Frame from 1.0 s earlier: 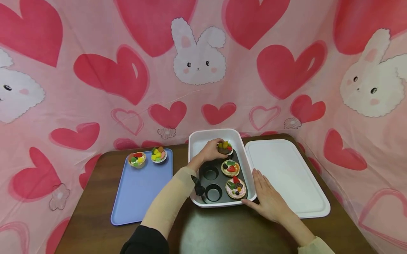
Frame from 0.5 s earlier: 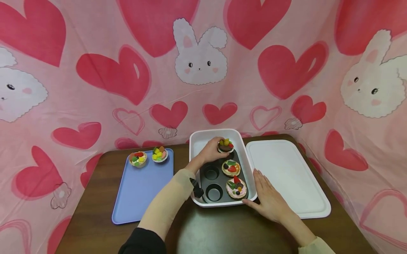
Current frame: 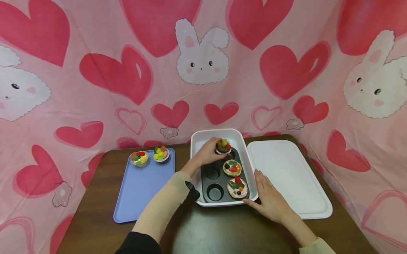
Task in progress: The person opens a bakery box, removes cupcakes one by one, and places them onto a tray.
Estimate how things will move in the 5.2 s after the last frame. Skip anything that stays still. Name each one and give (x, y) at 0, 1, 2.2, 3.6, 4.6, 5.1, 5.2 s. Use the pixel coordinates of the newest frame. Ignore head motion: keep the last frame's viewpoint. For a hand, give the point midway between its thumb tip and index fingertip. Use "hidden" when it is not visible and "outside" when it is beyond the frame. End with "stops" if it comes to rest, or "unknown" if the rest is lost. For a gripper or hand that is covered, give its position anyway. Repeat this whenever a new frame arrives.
chocolate cupcake with fruit topping: (223, 146) (199, 151) (173, 169) (162, 172) stops
left hand: (225, 148) (200, 152) (172, 171) (160, 174) (158, 176) (165, 170) (169, 168)

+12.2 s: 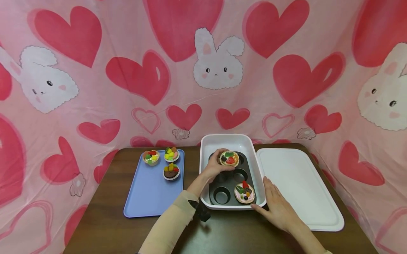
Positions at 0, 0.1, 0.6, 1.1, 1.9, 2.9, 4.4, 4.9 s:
cream cupcake with berries and green leaf: (229, 159) (229, 159) (223, 159) (216, 164) (201, 169) (167, 179) (152, 176) (151, 177)
left hand: (232, 160) (232, 160) (226, 160) (217, 165) (201, 170) (168, 179) (151, 176) (150, 177)

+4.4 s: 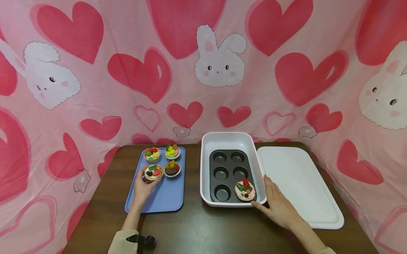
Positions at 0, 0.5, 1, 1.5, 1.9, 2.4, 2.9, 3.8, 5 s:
left hand: (152, 173) (151, 174) (152, 174) (151, 175) (150, 175) (159, 175) (178, 176) (214, 182) (241, 193)

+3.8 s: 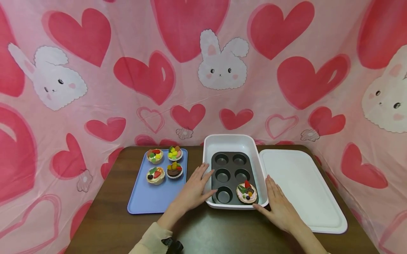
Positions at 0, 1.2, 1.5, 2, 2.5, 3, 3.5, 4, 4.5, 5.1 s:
pink frosted cupcake with strawberry: (247, 193) (247, 193) (247, 193) (247, 193) (247, 193) (246, 193) (246, 192) (246, 188) (245, 185) (242, 179)
left hand: (215, 183) (242, 195) (244, 196) (247, 195) (248, 195) (247, 196) (247, 196) (248, 191) (248, 188) (245, 180)

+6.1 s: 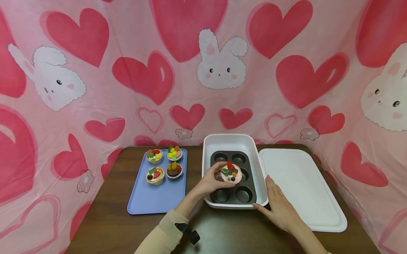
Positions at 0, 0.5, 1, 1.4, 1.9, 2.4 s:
pink frosted cupcake with strawberry: (231, 174) (216, 174) (199, 181) (186, 184) (177, 190) (174, 191)
left hand: (232, 175) (216, 176) (199, 182) (186, 186) (178, 192) (173, 193)

